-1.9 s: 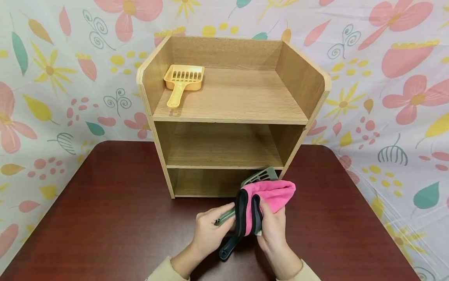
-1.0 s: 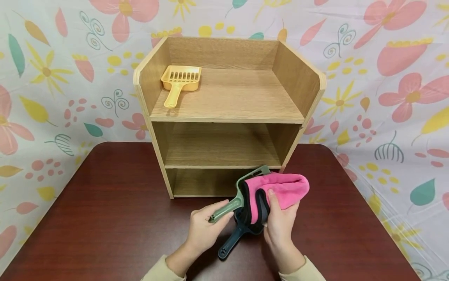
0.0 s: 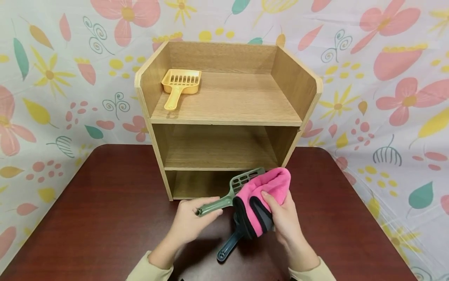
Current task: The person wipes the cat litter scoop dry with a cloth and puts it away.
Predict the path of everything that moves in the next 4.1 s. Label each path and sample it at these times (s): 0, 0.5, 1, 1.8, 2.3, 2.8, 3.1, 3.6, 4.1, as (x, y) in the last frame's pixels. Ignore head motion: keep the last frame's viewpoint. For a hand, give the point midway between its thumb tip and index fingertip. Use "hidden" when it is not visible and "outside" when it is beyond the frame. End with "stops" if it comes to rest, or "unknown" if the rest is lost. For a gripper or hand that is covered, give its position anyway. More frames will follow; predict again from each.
green litter scoop: (236, 189) (236, 206) (233, 205) (230, 204) (231, 210) (233, 207) (233, 208) (231, 206) (232, 204)
pink cloth with black trim: (262, 198) (260, 210) (258, 211) (258, 208) (259, 215) (267, 203) (261, 207) (265, 207) (260, 208)
right hand: (274, 187) (268, 197) (266, 198) (265, 197) (256, 204) (271, 202) (257, 204) (264, 202) (259, 205)

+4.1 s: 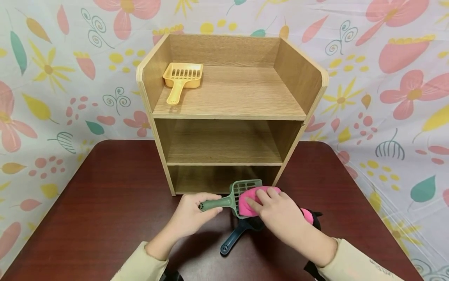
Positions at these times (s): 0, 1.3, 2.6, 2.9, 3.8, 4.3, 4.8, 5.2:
green litter scoop: (235, 199) (227, 182) (222, 108) (216, 102) (218, 95) (220, 88) (220, 83) (220, 82)
pink cloth with black trim: (262, 203) (283, 218) (278, 222) stops
left hand: (229, 205) (210, 191) (206, 120) (211, 118) (229, 123) (233, 111) (233, 103) (229, 112)
right hand: (262, 200) (288, 200) (285, 205) (285, 205) (285, 205) stops

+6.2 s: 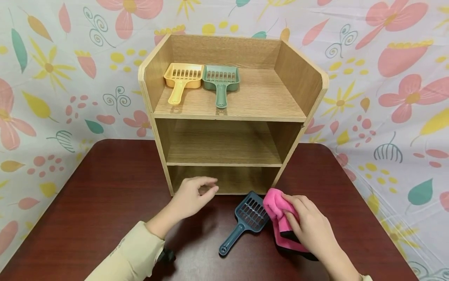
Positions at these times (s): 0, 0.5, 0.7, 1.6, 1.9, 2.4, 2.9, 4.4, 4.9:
dark blue litter scoop: (246, 220) (246, 220) (246, 220) (248, 223) (247, 220) (236, 210) (241, 214) (231, 202) (233, 210)
pink cloth with black trim: (283, 220) (283, 219) (283, 219) (285, 218) (287, 218) (287, 219) (276, 214) (265, 207) (271, 198)
left hand: (225, 185) (234, 210) (239, 220) (246, 250) (240, 237) (223, 219) (225, 219) (220, 210) (219, 214)
right hand: (292, 204) (292, 203) (292, 203) (294, 201) (296, 202) (294, 198) (283, 198) (271, 206) (278, 202)

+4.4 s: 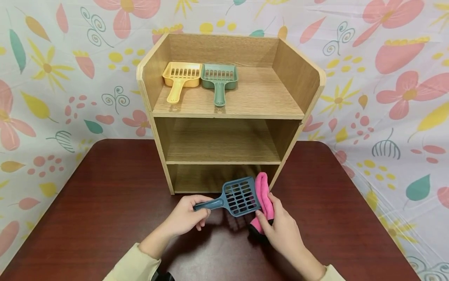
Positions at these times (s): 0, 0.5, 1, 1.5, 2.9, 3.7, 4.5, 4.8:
dark blue litter scoop: (231, 200) (233, 207) (236, 212) (238, 206) (239, 210) (236, 206) (236, 198) (234, 195)
pink cloth with black trim: (264, 205) (270, 195) (257, 209) (263, 206) (265, 213) (265, 210) (265, 205) (263, 204)
left hand: (219, 208) (218, 212) (225, 216) (230, 210) (232, 206) (228, 203) (226, 198) (225, 196)
right hand: (271, 204) (277, 199) (266, 196) (270, 196) (254, 198) (253, 195) (262, 185) (266, 183)

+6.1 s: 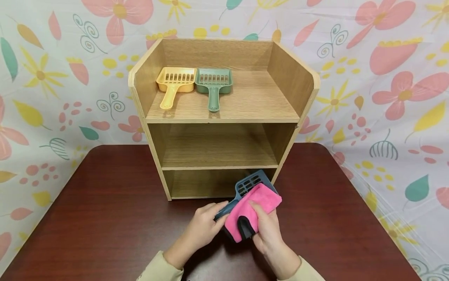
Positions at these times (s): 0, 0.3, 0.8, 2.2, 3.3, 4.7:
dark blue litter scoop: (241, 194) (242, 194) (237, 193) (241, 195) (232, 208) (231, 206)
pink cloth with black trim: (252, 210) (256, 208) (269, 198) (256, 209) (263, 222) (264, 210)
left hand: (236, 209) (236, 210) (228, 205) (235, 211) (221, 213) (220, 207)
right hand: (261, 197) (270, 193) (281, 186) (270, 193) (261, 198) (266, 185)

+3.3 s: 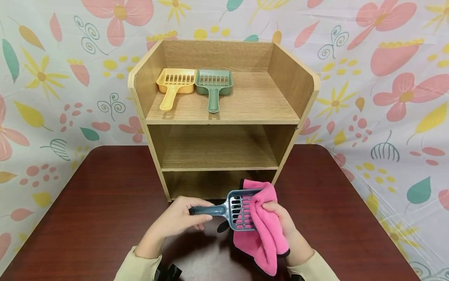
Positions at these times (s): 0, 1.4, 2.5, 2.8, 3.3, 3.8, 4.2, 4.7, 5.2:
dark blue litter scoop: (232, 210) (231, 208) (227, 215) (228, 218) (227, 222) (226, 207) (228, 204) (228, 195) (241, 192)
pink cloth with black trim: (262, 224) (264, 212) (263, 216) (260, 214) (253, 216) (259, 209) (260, 211) (260, 207) (254, 207)
left hand: (221, 214) (220, 209) (215, 214) (219, 217) (220, 215) (216, 206) (218, 204) (216, 199) (236, 207)
right hand: (261, 199) (266, 186) (247, 200) (242, 205) (239, 210) (253, 194) (260, 188) (265, 182) (269, 186)

